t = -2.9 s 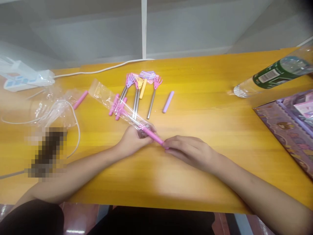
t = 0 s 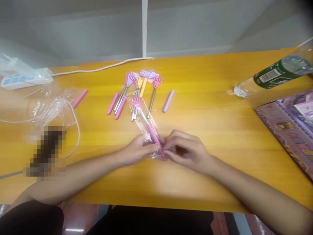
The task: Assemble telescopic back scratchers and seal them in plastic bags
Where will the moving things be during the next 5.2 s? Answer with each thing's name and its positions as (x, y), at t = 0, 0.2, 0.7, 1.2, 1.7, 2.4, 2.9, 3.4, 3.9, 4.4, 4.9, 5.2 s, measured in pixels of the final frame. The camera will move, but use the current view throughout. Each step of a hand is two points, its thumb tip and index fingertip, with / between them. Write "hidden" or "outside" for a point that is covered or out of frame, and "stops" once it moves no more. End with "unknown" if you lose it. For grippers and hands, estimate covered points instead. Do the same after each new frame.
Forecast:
pink telescopic back scratcher: (149, 128) (150, 126) (150, 125) (150, 128) (151, 131) (150, 126) (153, 127) (161, 120) (161, 121) (155, 137) (150, 162) (150, 168)
clear plastic bag: (146, 123) (146, 116) (146, 118) (147, 123) (148, 126) (145, 118) (148, 114) (160, 113) (161, 112) (154, 132) (153, 156) (152, 163)
left hand: (162, 146)/(164, 146) (162, 146)/(164, 148) (168, 156)/(167, 149) (167, 152)/(169, 147) (169, 158)/(173, 152) (168, 153)/(169, 146) (168, 158)/(169, 144) (169, 157)/(159, 153) (167, 150)/(162, 155) (152, 129)/(154, 127) (164, 158)/(159, 156) (160, 139)/(158, 142)
right hand: (165, 152)/(164, 152) (162, 153)/(164, 152) (163, 150)/(169, 148) (168, 143)/(167, 141) (164, 163)/(176, 158) (165, 155)/(179, 156) (166, 157)/(166, 164) (167, 153)/(167, 163) (168, 153)/(165, 164) (166, 170)/(164, 172) (178, 126)/(175, 125) (172, 133)/(174, 138)

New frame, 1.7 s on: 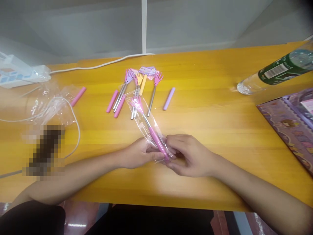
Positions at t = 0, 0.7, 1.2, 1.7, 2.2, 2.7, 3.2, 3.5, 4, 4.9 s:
pink telescopic back scratcher: (151, 130) (150, 125) (152, 126) (161, 118) (161, 119) (155, 136) (150, 161) (150, 167) (149, 174) (150, 179)
clear plastic bag: (148, 124) (145, 116) (147, 112) (161, 111) (161, 110) (154, 131) (153, 155) (152, 162) (150, 170) (151, 177)
left hand: (169, 157)/(173, 151) (168, 152)/(169, 145) (169, 158)/(170, 143) (169, 156)/(159, 152) (167, 149)/(163, 154) (151, 127)/(154, 125) (164, 157)/(159, 155) (160, 137)/(158, 141) (158, 133)/(155, 135) (158, 140)/(159, 144)
right hand: (164, 162)/(177, 157) (165, 154)/(179, 155) (166, 156)/(166, 163) (167, 152)/(167, 162) (169, 152)/(165, 164) (166, 169)/(164, 171) (179, 125)/(176, 124) (173, 131)/(175, 136) (167, 136)/(166, 131) (162, 141)/(158, 139)

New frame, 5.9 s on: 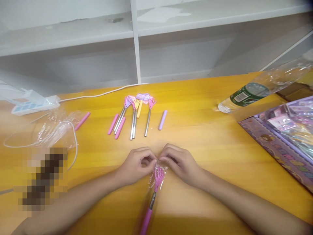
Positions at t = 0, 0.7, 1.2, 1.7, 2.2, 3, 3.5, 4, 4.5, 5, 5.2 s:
pink telescopic back scratcher: (152, 203) (154, 203) (154, 202) (153, 202) (149, 197) (148, 196) (150, 198) stops
clear plastic bag: (153, 199) (154, 198) (154, 196) (154, 193) (149, 189) (148, 188) (149, 193) (151, 193) stops
small purple label card: hidden hidden hidden hidden hidden (142, 96) (157, 118) (159, 137) (157, 139) stops
left hand: (156, 163)/(156, 166) (158, 159)/(155, 159) (157, 158)/(154, 161) (155, 160)/(157, 156) (148, 144)/(146, 147) (148, 145)/(145, 140) (150, 150)/(151, 137) (152, 152)/(153, 137) (151, 150)/(152, 136) stops
right hand: (161, 157)/(161, 163) (162, 155)/(163, 159) (160, 160)/(161, 161) (162, 150)/(163, 153) (161, 119)/(159, 122) (140, 99)/(140, 94) (153, 108)/(153, 112) (165, 138)/(166, 135) (163, 139)/(161, 138) (166, 138)/(160, 137) (166, 138)/(161, 137)

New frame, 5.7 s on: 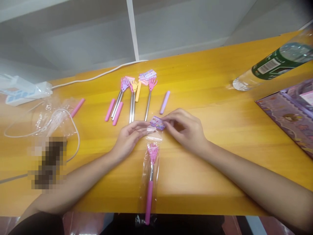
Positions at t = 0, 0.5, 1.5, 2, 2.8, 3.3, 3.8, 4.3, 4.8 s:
pink telescopic back scratcher: (151, 182) (150, 179) (152, 179) (151, 178) (150, 179) (149, 178) (151, 176) (150, 178) (150, 178)
clear plastic bag: (150, 176) (150, 174) (152, 173) (151, 173) (150, 173) (149, 171) (151, 170) (150, 172) (149, 172)
small purple label card: (157, 123) (158, 122) (156, 127) (155, 126) (153, 131) (152, 132) (156, 129) (154, 131) (153, 131)
left hand: (147, 131)/(150, 125) (144, 131)/(150, 121) (145, 133)/(152, 121) (145, 133)/(152, 119) (145, 135)/(155, 121) (144, 135)/(154, 119) (144, 130)/(142, 131) (150, 133)/(149, 125) (148, 133)/(149, 127)
right hand: (166, 122)/(161, 122) (168, 120)/(164, 120) (165, 125)/(160, 124) (166, 125)/(161, 125) (164, 127)/(157, 128) (163, 129)/(159, 120) (163, 125)/(160, 124) (163, 130)/(157, 131) (162, 133)/(157, 133)

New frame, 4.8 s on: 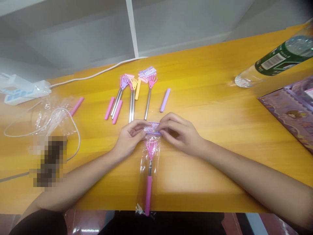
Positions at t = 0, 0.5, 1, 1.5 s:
pink telescopic back scratcher: (150, 176) (150, 181) (150, 179) (152, 165)
clear plastic bag: (149, 170) (150, 175) (150, 173) (151, 160)
small purple label card: (153, 129) (155, 133) (153, 131) (145, 120)
left hand: (148, 131)/(149, 126) (154, 134)/(147, 133) (152, 131)/(136, 135) (140, 123)/(139, 123)
right hand: (162, 131)/(157, 131) (159, 132)/(167, 130) (155, 133)/(164, 137) (159, 132)/(161, 135)

